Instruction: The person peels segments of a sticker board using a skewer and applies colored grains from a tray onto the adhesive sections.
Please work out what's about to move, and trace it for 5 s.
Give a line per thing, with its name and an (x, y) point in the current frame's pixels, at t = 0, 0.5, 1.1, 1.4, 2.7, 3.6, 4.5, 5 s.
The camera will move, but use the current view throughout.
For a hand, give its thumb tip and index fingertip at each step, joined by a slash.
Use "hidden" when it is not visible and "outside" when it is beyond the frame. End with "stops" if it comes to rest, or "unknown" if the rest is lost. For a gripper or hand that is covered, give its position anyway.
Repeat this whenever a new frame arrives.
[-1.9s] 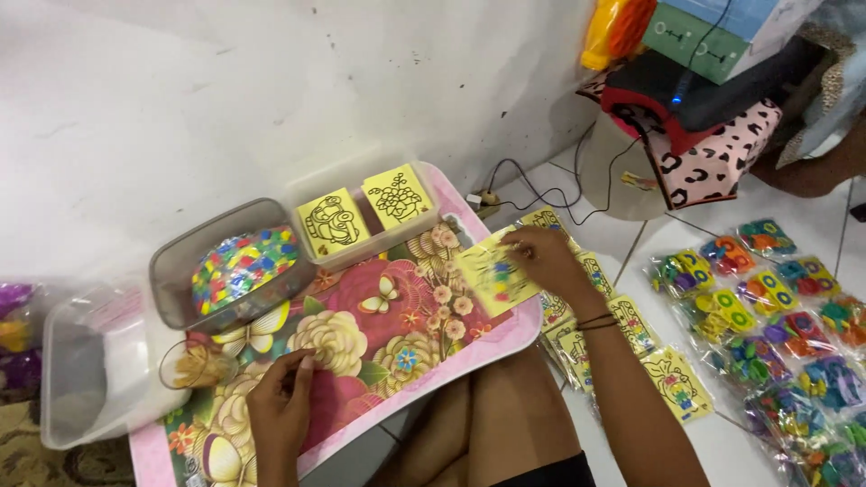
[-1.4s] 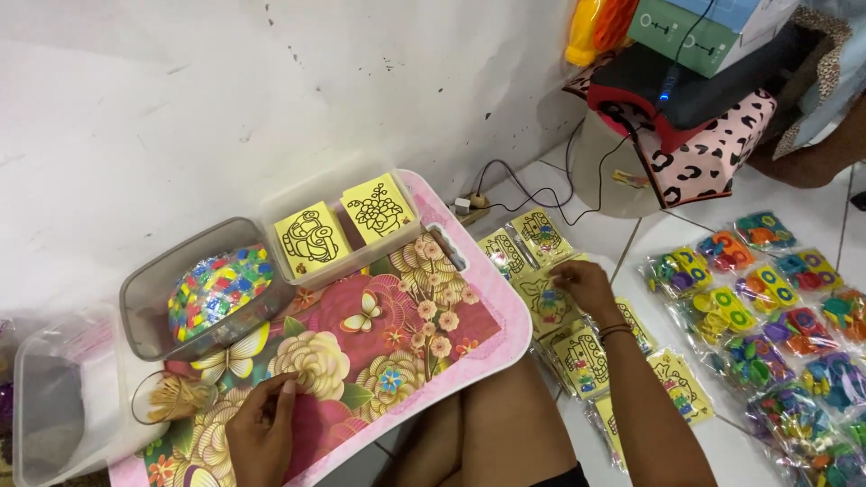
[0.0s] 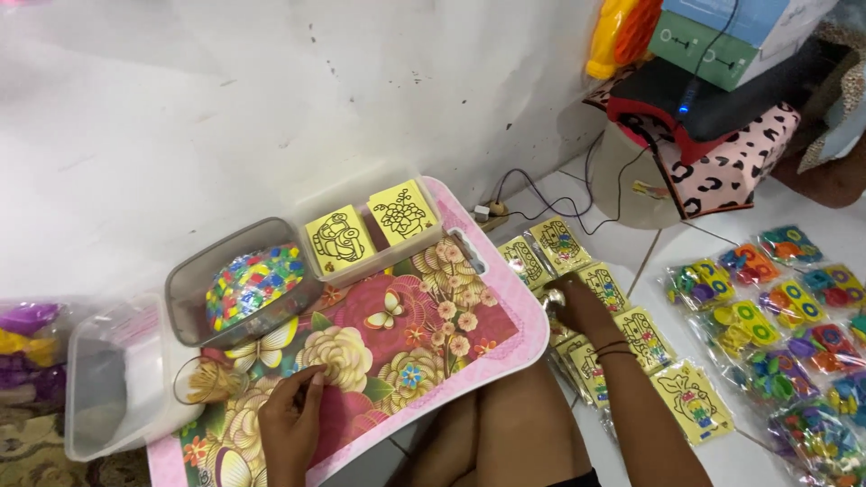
clear plastic bag: hidden hidden hidden hidden (57, 372) (330, 356) (319, 369) (329, 369)
left hand: (320, 381)/(323, 370) (322, 383)/(324, 373) (308, 387)/(302, 375) (241, 406)/(236, 402) (100, 347)/(62, 328) (319, 360)/(329, 357) (320, 371)/(309, 369) (308, 372)/(311, 362)
right hand: (553, 309)/(546, 290) (463, 302)/(451, 287) (323, 367)/(303, 333) (319, 365)/(303, 330) (322, 360)/(321, 339) (350, 336)/(348, 337) (340, 352)/(334, 349) (340, 343)/(341, 352)

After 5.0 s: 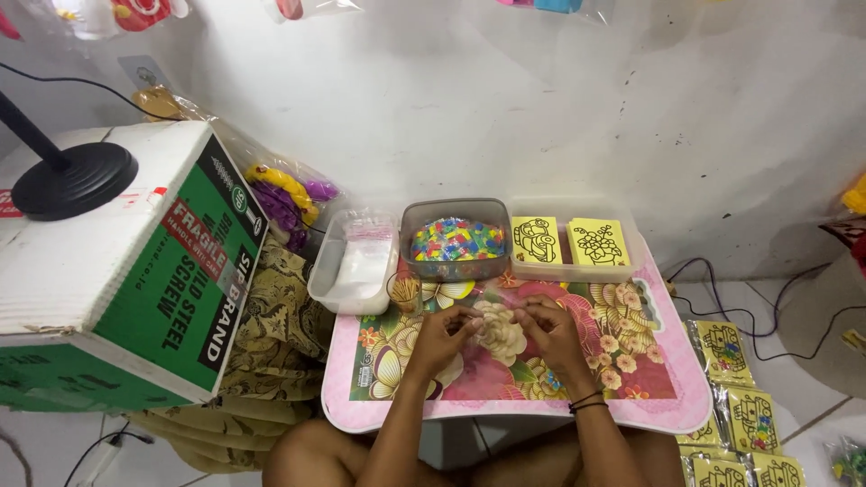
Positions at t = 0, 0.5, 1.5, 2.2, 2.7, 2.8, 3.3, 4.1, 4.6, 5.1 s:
clear plastic bag: (495, 329) (491, 324) (497, 320) (481, 338) (479, 338) (479, 339) (479, 340) (480, 342) (481, 336) (485, 335)
yellow sticker board with flower drawing: (598, 242) (598, 242) (598, 242) (598, 242) (591, 243) (592, 241) (598, 231) (555, 272) (545, 286) (537, 296)
right hand: (516, 313)/(510, 321) (521, 308)/(516, 319) (540, 295)/(530, 284) (594, 257)/(582, 218) (599, 267)/(581, 220) (598, 267)/(581, 217) (628, 220)/(631, 231) (573, 295)/(590, 274) (568, 300)/(577, 277) (562, 304)/(565, 277)

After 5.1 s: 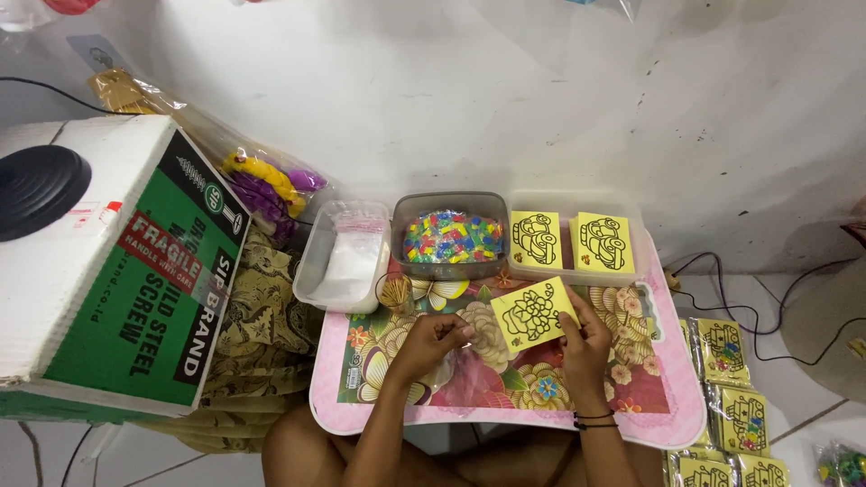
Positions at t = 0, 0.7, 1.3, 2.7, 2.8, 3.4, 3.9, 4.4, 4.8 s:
clear plastic bag: (476, 349) (484, 355) (486, 354) (495, 324) (498, 321) (497, 331) (482, 322) (474, 325) (473, 322)
yellow sticker board with flower drawing: (533, 314) (515, 328) (496, 345) (482, 327) (485, 323) (484, 338) (468, 331) (458, 332) (454, 330)
left hand: (470, 334)/(472, 341) (475, 340)/(476, 340) (475, 340)/(478, 335) (462, 322)/(459, 291) (460, 324)/(456, 295) (472, 347)/(474, 320) (466, 341)/(462, 313) stops
right hand: (560, 318)/(564, 288) (543, 318)/(543, 298) (516, 338)/(521, 315) (527, 332)/(522, 328) (529, 332)/(523, 327) (527, 329)/(518, 328) (519, 250)/(514, 240) (455, 257)/(444, 238) (464, 248)/(466, 240)

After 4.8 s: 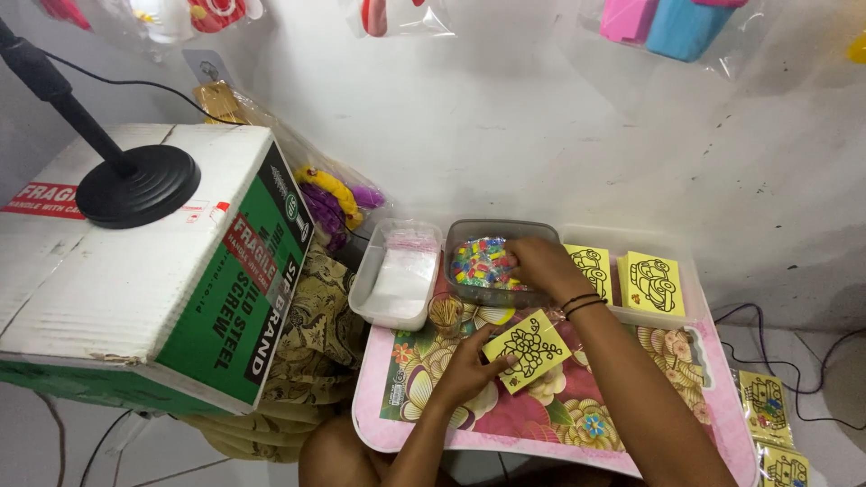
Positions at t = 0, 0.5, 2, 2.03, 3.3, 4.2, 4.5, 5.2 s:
clear plastic bag: (529, 348) (532, 348) (546, 364) stops
yellow sticker board with flower drawing: (525, 350) (526, 350) (535, 368) (535, 370) (525, 372) (532, 368) stops
strip of colored grain packets: (511, 264) (620, 268) (569, 351) (566, 353) (532, 359) (527, 350) (526, 349) (522, 346)
left hand: (515, 360)/(512, 337) (516, 361)/(511, 336) (517, 375)/(521, 343) (519, 375)/(523, 340) (518, 364)/(515, 361) (509, 356)/(514, 359) (499, 350)/(508, 359) (497, 350)/(509, 356)
right hand: (519, 275)/(522, 268) (614, 273)/(616, 260) (570, 352)/(585, 346) (569, 352)/(582, 341) (545, 368)/(546, 362) (543, 355)/(541, 349) (541, 354)/(542, 348) (538, 351)/(544, 357)

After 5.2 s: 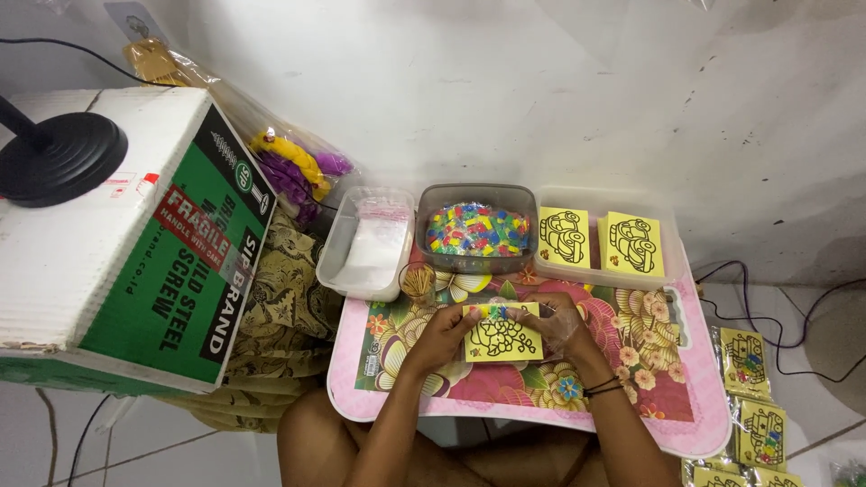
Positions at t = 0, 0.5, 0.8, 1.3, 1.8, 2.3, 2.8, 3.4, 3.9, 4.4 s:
clear plastic bag: (514, 331) (509, 331) (513, 335) (516, 334) (513, 332) (502, 317) (503, 319) (505, 315) (495, 315) (506, 317)
yellow sticker board with flower drawing: (502, 331) (497, 331) (503, 335) (504, 334) (501, 332) (490, 318) (494, 320) (494, 317) (482, 318) (489, 318)
strip of colored grain packets: (495, 313) (492, 311) (494, 314) (497, 316) (494, 311) (481, 300) hidden hidden (473, 298) (477, 301)
thin wooden skewer: hidden hidden hidden hidden hidden hidden hidden (403, 292) (462, 318) (608, 294)
left hand: (471, 317)/(484, 322) (470, 309)/(486, 316) (474, 316)/(486, 324) (476, 318)/(487, 329) (475, 319)/(482, 325) (467, 309)/(471, 316) (457, 330)/(462, 323) (460, 326)/(468, 300) (458, 312)/(465, 313) (464, 303)/(473, 311)
right hand: (511, 318)/(517, 323) (514, 334)/(516, 324) (512, 320)/(513, 317) (511, 317)/(514, 314) (511, 314)/(515, 313) (556, 261)/(561, 255) (412, 308)/(408, 292) (402, 295)/(408, 294) (462, 326)/(454, 320) (628, 301)/(629, 291)

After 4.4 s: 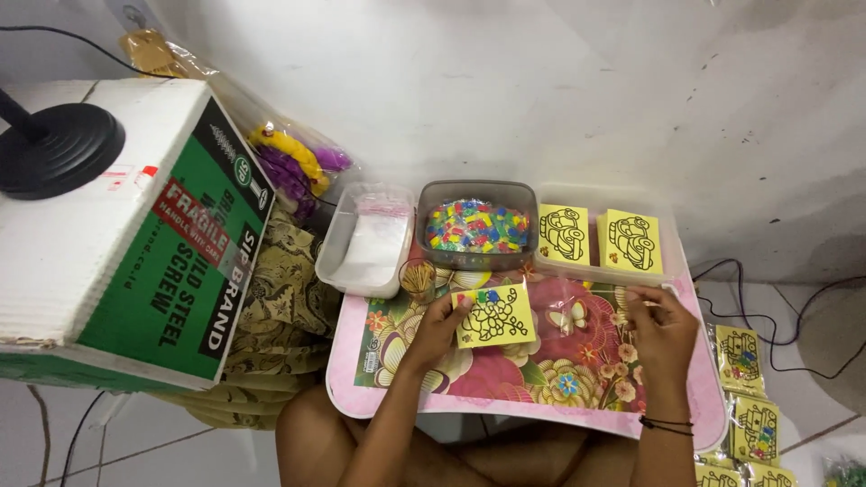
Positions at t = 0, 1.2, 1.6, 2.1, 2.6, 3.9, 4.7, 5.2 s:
clear plastic bag: (510, 314) (506, 316) (507, 316) (507, 316) (511, 309) (506, 337) (502, 339) (513, 341)
yellow sticker board with flower drawing: (494, 315) (492, 318) (494, 317) (493, 317) (498, 310) (504, 346) (501, 346) (512, 345)
strip of colored grain packets: (482, 298) (482, 299) (484, 298) (483, 298) (485, 295) (486, 348) (482, 346) (493, 349)
thin wooden skewer: (612, 291) (534, 312) hidden hidden hidden hidden hidden hidden
left hand: (469, 300)/(477, 308) (483, 320)/(481, 311) (482, 319)/(480, 308) (485, 318)/(481, 306) (486, 319)/(482, 307) (477, 311)/(480, 290) (475, 309)/(482, 294) (478, 308)/(483, 304)
right hand: (631, 298)/(632, 288) (520, 319)/(520, 307) (560, 298)/(528, 300) (561, 306)/(527, 299) (537, 317)/(559, 281) (526, 325)/(529, 304) (526, 321)/(524, 310) (537, 317)/(533, 315)

